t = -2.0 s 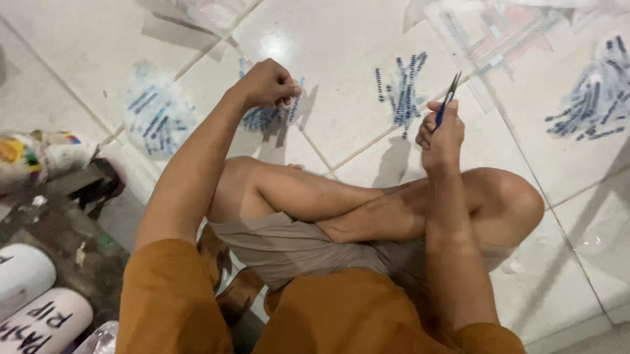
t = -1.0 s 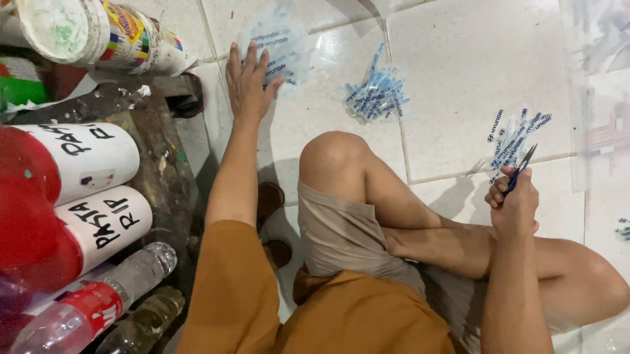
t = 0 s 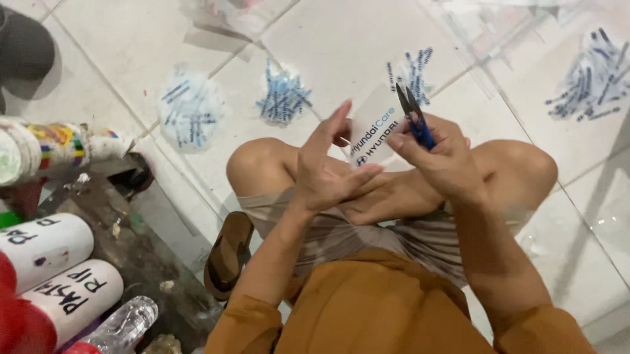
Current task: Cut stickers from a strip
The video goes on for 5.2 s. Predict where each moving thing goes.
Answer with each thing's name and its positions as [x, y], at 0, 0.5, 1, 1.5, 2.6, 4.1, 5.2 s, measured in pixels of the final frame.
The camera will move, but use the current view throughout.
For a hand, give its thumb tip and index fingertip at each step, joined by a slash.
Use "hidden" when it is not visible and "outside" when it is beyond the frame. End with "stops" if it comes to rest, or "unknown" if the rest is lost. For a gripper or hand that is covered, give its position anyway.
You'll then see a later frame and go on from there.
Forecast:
blue thread snips: [414, 118] [581, 146] [554, 214] [535, 221] [555, 252] [564, 242] [525, 248]
clear Hyundai sticker sheet: [374, 136] [509, 164] [531, 145] [547, 175] [542, 226] [494, 225] [514, 212]
left hand: [381, 169]/[340, 101] [525, 196]/[514, 202] [555, 186]/[544, 193] [566, 213]/[555, 221] [553, 260]/[540, 261] [528, 238]/[525, 236] [539, 232]/[536, 236]
right hand: [390, 136]/[391, 133] [562, 157]/[561, 158] [575, 221]/[528, 206] [550, 231]/[512, 230] [564, 260]/[533, 268] [542, 232]/[536, 236] [543, 255]/[506, 254]

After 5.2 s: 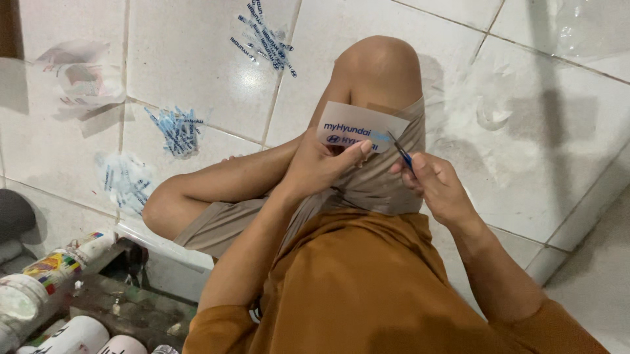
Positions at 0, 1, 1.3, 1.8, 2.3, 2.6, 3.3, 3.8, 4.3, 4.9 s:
blue thread snips: [403, 153] [398, 158] [396, 159] [401, 168] [408, 169] [414, 165] [442, 171] [449, 160] [362, 135] [311, 160]
clear Hyundai sticker sheet: [354, 132] [351, 136] [355, 131] [372, 141] [392, 164] [400, 160] [433, 178] [426, 167] [349, 158] [259, 120]
left hand: [368, 144]/[370, 150] [360, 149]/[361, 157] [373, 149]/[371, 159] [390, 168]/[386, 176] [407, 193]/[404, 195] [393, 158]/[390, 168] [425, 171]/[422, 183] [417, 163]/[416, 176] [332, 174]/[336, 169] [265, 139]/[253, 128]
right hand: [418, 152]/[392, 168] [413, 156]/[402, 185] [412, 159]/[399, 184] [414, 167]/[399, 191] [418, 167]/[409, 196] [424, 161]/[419, 191] [451, 166]/[434, 193] [449, 172]/[437, 192] [366, 150]/[367, 152] [319, 161]/[305, 176]

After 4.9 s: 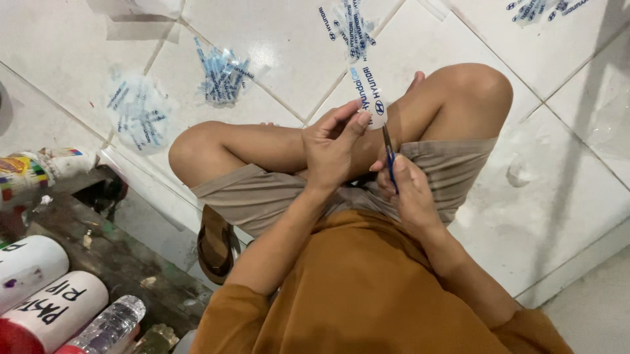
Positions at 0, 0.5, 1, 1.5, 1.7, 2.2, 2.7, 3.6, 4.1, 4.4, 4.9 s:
blue thread snips: [390, 153] [384, 146] [384, 144] [386, 141] [386, 139] [386, 136] [376, 121] [343, 23] [361, 16] [349, 35] [333, 55]
clear Hyundai sticker sheet: [368, 95] [369, 95] [367, 97] [372, 104] [376, 109] [380, 112] [371, 110] [341, 20] [270, 46] [213, 78] hidden
left hand: [366, 116]/[357, 100] [368, 120]/[360, 106] [369, 122]/[360, 107] [376, 130]/[367, 115] [378, 136]/[368, 119] [377, 138]/[365, 112] [357, 100]/[359, 115] [339, 11]/[338, 25] [271, 34]/[270, 44] [211, 68]/[206, 65] [132, 125]/[108, 121]
right hand: [401, 157]/[374, 166] [394, 153]/[371, 167] [394, 149]/[374, 169] [396, 148]/[376, 168] [397, 146]/[377, 166] [399, 139]/[378, 159] [388, 127]/[369, 150] [348, 7]/[339, 36] [367, 17]/[351, 36] [354, 30]/[342, 51] [336, 46]/[330, 67]

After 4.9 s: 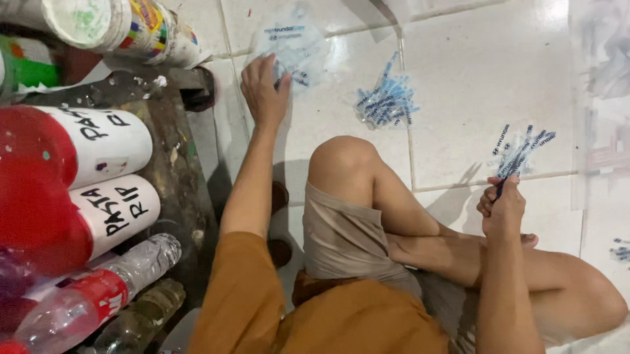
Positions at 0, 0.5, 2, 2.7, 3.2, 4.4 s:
blue thread snips: [505, 178] [499, 178] outside outside outside outside
clear Hyundai sticker sheet: [286, 33] [286, 33] outside [619, 346] outside outside
left hand: [287, 75]/[274, 55] [303, 70]/[295, 50] outside outside outside outside
right hand: [516, 176]/[491, 181] [510, 175]/[486, 182] outside outside outside outside

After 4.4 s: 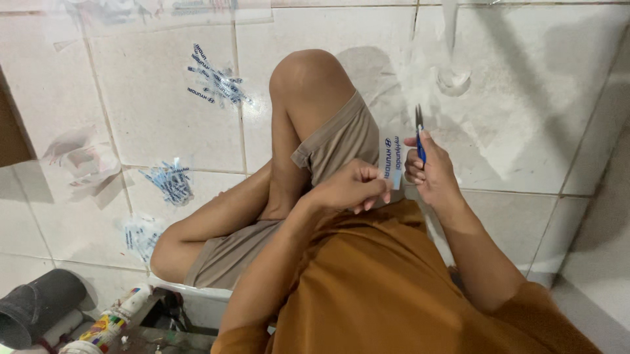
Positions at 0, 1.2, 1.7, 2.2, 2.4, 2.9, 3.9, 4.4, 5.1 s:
blue thread snips: [420, 136] [356, 154] [352, 153] [348, 150] [348, 150] [351, 150] [373, 134] [325, 179] [306, 185]
clear Hyundai sticker sheet: [392, 161] [288, 144] [297, 143] [296, 139] [296, 139] [307, 139] [328, 146] [254, 156] [249, 166]
left hand: [386, 189]/[391, 200] [300, 141]/[303, 146] [310, 141]/[316, 156] [324, 142]/[322, 142] [326, 134]/[327, 139] [339, 138]/[341, 145] [339, 172]/[339, 180] [274, 179]/[277, 188] [271, 189]/[274, 195]
right hand: [423, 130]/[406, 144] [362, 149]/[342, 163] [359, 150]/[342, 167] [355, 148]/[343, 170] [355, 150]/[343, 171] [360, 151]/[346, 172] [356, 148]/[356, 151] [334, 178]/[325, 194] [314, 184]/[315, 204]

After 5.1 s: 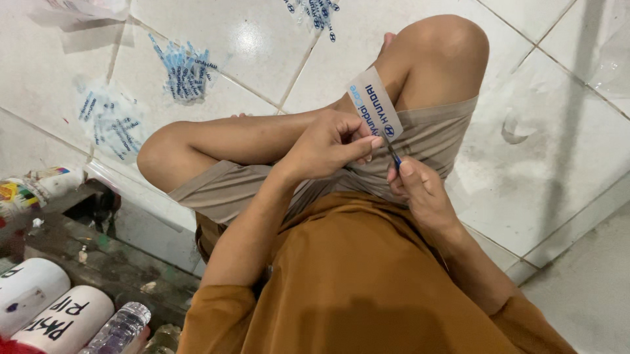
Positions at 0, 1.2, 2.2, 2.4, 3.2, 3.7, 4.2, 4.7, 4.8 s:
blue thread snips: [394, 155] [386, 144] [307, 37] [300, 10] [287, 14] [271, 43] stops
clear Hyundai sticker sheet: [374, 106] [376, 126] [301, 41] [296, 11] [158, 70] hidden hidden hidden hidden
left hand: [378, 143]/[374, 150] [372, 125]/[365, 143] [300, 33]/[298, 47] [299, 6]/[295, 19] [161, 62]/[158, 76] [111, 133]/[92, 129] [106, 129]/[84, 127] [91, 125]/[98, 124] [82, 117]/[83, 118]
right hand: [407, 159]/[388, 177] [396, 146]/[382, 170] [309, 28]/[307, 59] [304, 1]/[300, 30] [291, 16]/[293, 42] [272, 44]/[280, 67] stops

